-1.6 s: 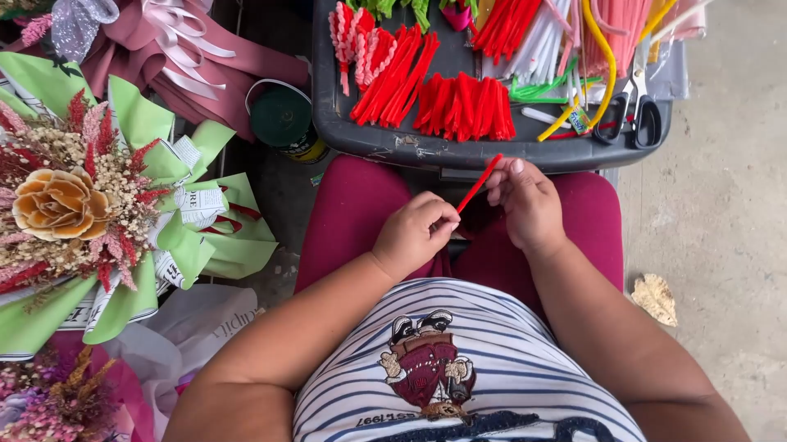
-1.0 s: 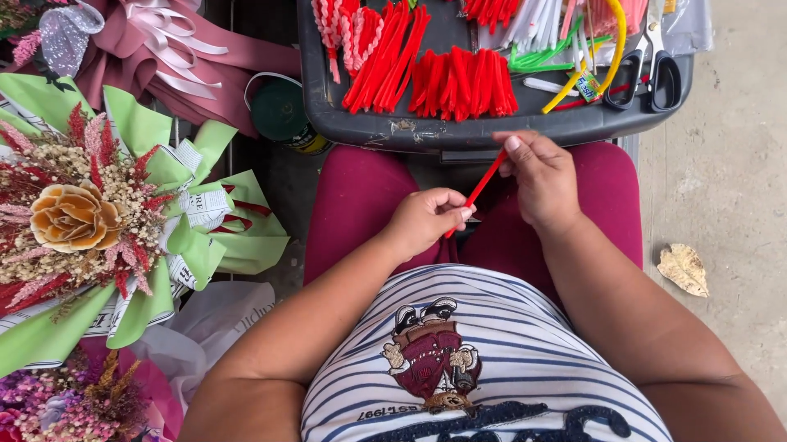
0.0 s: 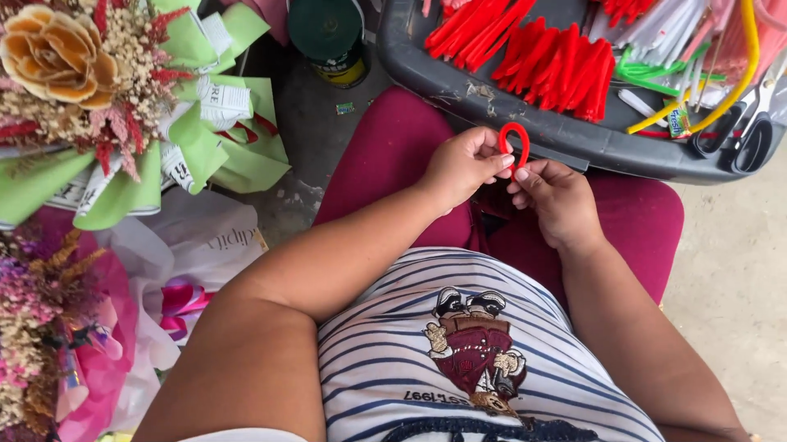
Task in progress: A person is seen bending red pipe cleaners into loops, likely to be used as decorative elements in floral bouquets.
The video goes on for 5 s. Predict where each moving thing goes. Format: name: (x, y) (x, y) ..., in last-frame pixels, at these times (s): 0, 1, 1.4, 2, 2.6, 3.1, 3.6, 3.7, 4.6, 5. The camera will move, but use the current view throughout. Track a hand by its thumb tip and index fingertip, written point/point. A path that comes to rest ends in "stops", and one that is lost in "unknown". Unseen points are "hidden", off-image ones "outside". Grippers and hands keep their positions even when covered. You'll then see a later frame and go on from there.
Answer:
red pipe cleaner: (514, 142) (493, 147) (498, 158) (600, 60) (605, 52) stops
red pipe cleaner: hidden hidden hidden hidden hidden outside (552, 63) (553, 142) (489, 150) (514, 151)
red pipe cleaner: hidden hidden hidden hidden hidden outside (556, 64) (561, 136) (512, 153) (551, 149)
red pipe cleaner: hidden hidden hidden hidden hidden outside (559, 61) (566, 133) (526, 149) (560, 143)
left hand: (511, 159)/(509, 150) (515, 166)/(510, 164) (498, 133)/(495, 133) (494, 110)/(489, 114) (481, 53)/(482, 35) (484, 23)/(483, 26) (520, 111)/(522, 108) (523, 169)/(525, 164) (499, 155)/(502, 142) (490, 140)/(492, 131)
right hand: (519, 171)/(516, 174) (508, 177)/(499, 189) (511, 179)/(503, 191) (588, 90)/(583, 107) (552, 170)/(550, 178) (559, 152)/(553, 163) (597, 149)/(584, 133) (570, 152)/(569, 126) (506, 175)/(506, 177) (537, 168)/(540, 166)

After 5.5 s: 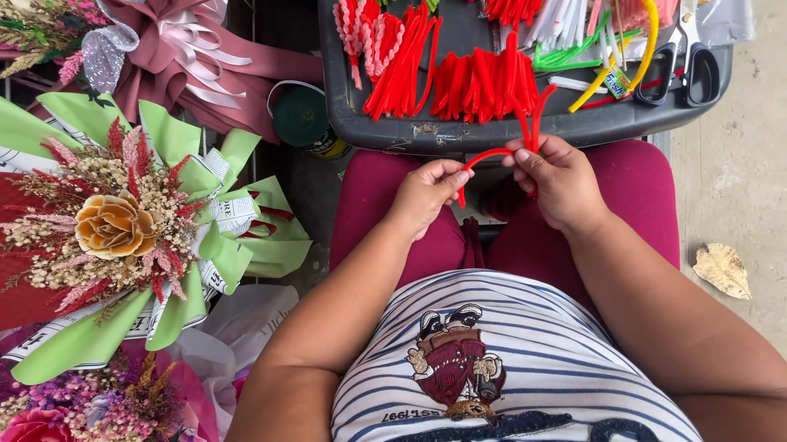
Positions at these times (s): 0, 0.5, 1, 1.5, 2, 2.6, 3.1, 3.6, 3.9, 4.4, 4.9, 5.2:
red pipe cleaner: (482, 156) (463, 147) (465, 157) (465, 161) (457, 168) (447, 170) (453, 179) (447, 138) (426, 72) (422, 90) stops
red pipe cleaner: (526, 136) (529, 139) (503, 155) (492, 163) (492, 168) (485, 168) (485, 169) (493, 156) (508, 147) (468, 161) (459, 174) (458, 181)
red pipe cleaner: (536, 130) (536, 134) (510, 151) (499, 159) (496, 164) (488, 164) (487, 165) (499, 151) (513, 142) (481, 155) (482, 154) (492, 153)
left hand: (469, 175)/(470, 169) (448, 161)/(455, 157) (463, 172)/(459, 166) (469, 176)/(462, 172) (484, 191)/(483, 172) (466, 180)/(469, 175) (433, 156)/(442, 153) (454, 142)/(450, 150) (425, 92)/(418, 90) (457, 141)/(454, 112) (439, 175)/(440, 176) (428, 187)/(434, 189)
right hand: (515, 149)/(513, 148) (504, 158)/(506, 157) (484, 172)/(489, 176) (476, 182)/(484, 183) (474, 187)/(482, 199) (470, 191)/(476, 201) (470, 191)/(476, 202) (482, 175)/(480, 178) (511, 157)/(495, 148) (483, 175)/(481, 177) (482, 176)/(484, 176) (488, 170)/(491, 170)

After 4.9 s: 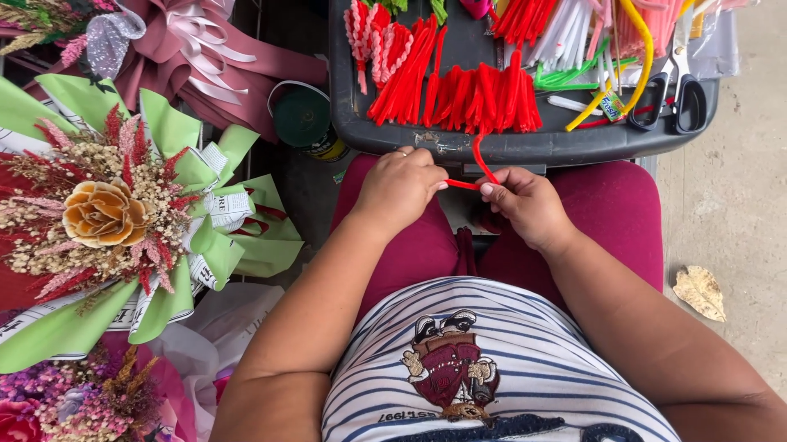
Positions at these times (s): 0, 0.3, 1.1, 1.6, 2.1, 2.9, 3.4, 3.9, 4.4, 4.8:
red pipe cleaner: (460, 184) (459, 190) (481, 161) (465, 169) (466, 168) (457, 182) (458, 191) (464, 168) (435, 88) (434, 100)
red pipe cleaner: (483, 166) (493, 166) (532, 151) (502, 164) (490, 170) (491, 173) (492, 175) (490, 175) (498, 164) (470, 184)
left hand: (442, 183)/(442, 184) (430, 195)/(435, 197) (461, 206)/(461, 197) (473, 193)/(472, 186) (473, 189)/(470, 181) (481, 201)/(481, 191) (450, 178)/(448, 176) (475, 177)/(473, 176) (440, 100)/(427, 92) (452, 170)/(465, 165)
right hand: (482, 187)/(484, 188) (488, 181)/(491, 182) (508, 172)/(513, 175) (484, 187)/(486, 193) (472, 192)/(475, 200) (475, 205)/(477, 210) (478, 209)/(475, 212) (473, 195)/(473, 200) (492, 188)/(479, 185) (471, 205)/(461, 207)

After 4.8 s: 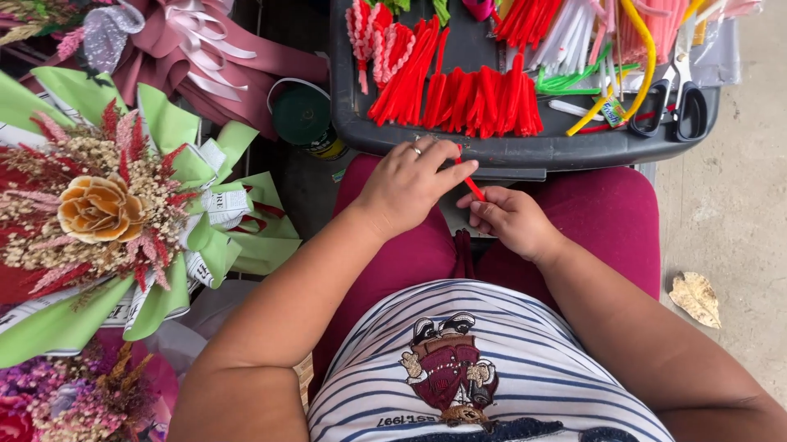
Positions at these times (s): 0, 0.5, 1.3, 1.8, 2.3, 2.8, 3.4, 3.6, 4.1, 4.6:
red pipe cleaner: (471, 184) (456, 180) (466, 165) (470, 169) (467, 172) (455, 183) (454, 194) (458, 198) (443, 158) (431, 94)
left hand: (454, 170)/(467, 166) (436, 171)/(423, 173) (432, 192)/(431, 188) (473, 195)/(469, 189) (472, 190)/(467, 190) (476, 206)/(481, 194) (447, 180)/(454, 177) (438, 172)/(447, 169) (456, 155)/(450, 161) (422, 71)/(429, 75)
right hand: (472, 206)/(461, 207) (478, 203)/(473, 191) (506, 176)/(515, 175) (475, 197)/(474, 202) (468, 202)/(469, 210) (472, 210)/(472, 220) (471, 213)/(468, 222) (471, 212)/(468, 221) (464, 208)/(462, 207) (477, 200)/(470, 205)

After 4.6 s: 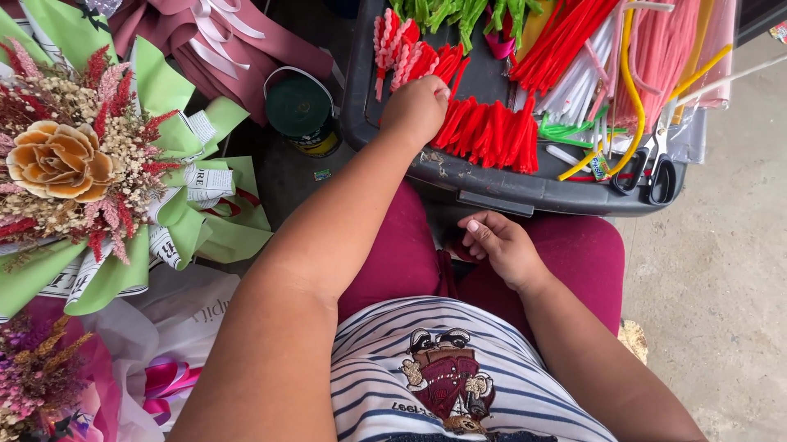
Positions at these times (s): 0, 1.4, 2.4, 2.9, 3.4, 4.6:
red pipe cleaner: (457, 80) (460, 47) (465, 223) (476, 210) (483, 190) (464, 218)
left hand: (442, 92)/(446, 98) (442, 95)/(463, 57) (459, 245)/(461, 235) (448, 213)/(447, 237) (457, 228)/(459, 225) (470, 239)/(476, 228)
right hand: (471, 223)/(462, 226) (471, 219)/(461, 225) (488, 211)/(492, 209) (511, 201)/(510, 199) (510, 200)/(512, 203) (454, 244)/(461, 246)

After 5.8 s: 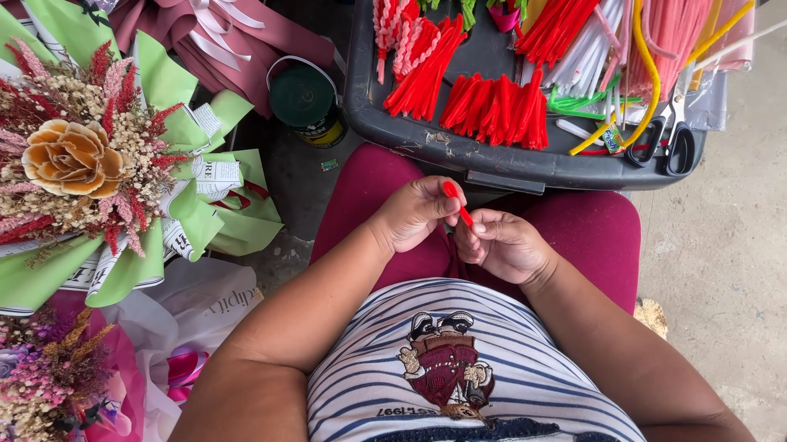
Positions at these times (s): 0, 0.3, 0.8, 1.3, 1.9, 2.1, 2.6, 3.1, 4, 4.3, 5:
red pipe cleaner: (457, 204) (458, 203) (461, 201) (479, 175) (460, 102) stops
red pipe cleaner: hidden hidden hidden hidden hidden hidden (410, 53) (422, 30) (494, 196) (490, 177) (487, 190)
small bunch of red pipe cleaners: hidden hidden hidden hidden hidden hidden (413, 53) (427, 26) (526, 206) (546, 203) (540, 206)
left hand: (461, 202)/(456, 197) (419, 147)/(424, 147) (456, 180)/(460, 180) (478, 189)/(476, 183) (480, 82)/(467, 94) (416, 60)/(416, 67) (413, 85)/(407, 85) (403, 64)/(404, 61) (468, 208)/(474, 209) (459, 197)/(460, 197) (449, 199)/(448, 195)
right hand: (473, 229)/(470, 237) (474, 228)/(471, 232) (471, 222)/(469, 226) (477, 199)/(478, 206) (483, 194)/(475, 202) (483, 196)/(472, 204) (479, 195)/(469, 204) (477, 195)/(468, 203) (539, 170)/(509, 176) (551, 164)/(528, 168) (533, 177)/(528, 183)

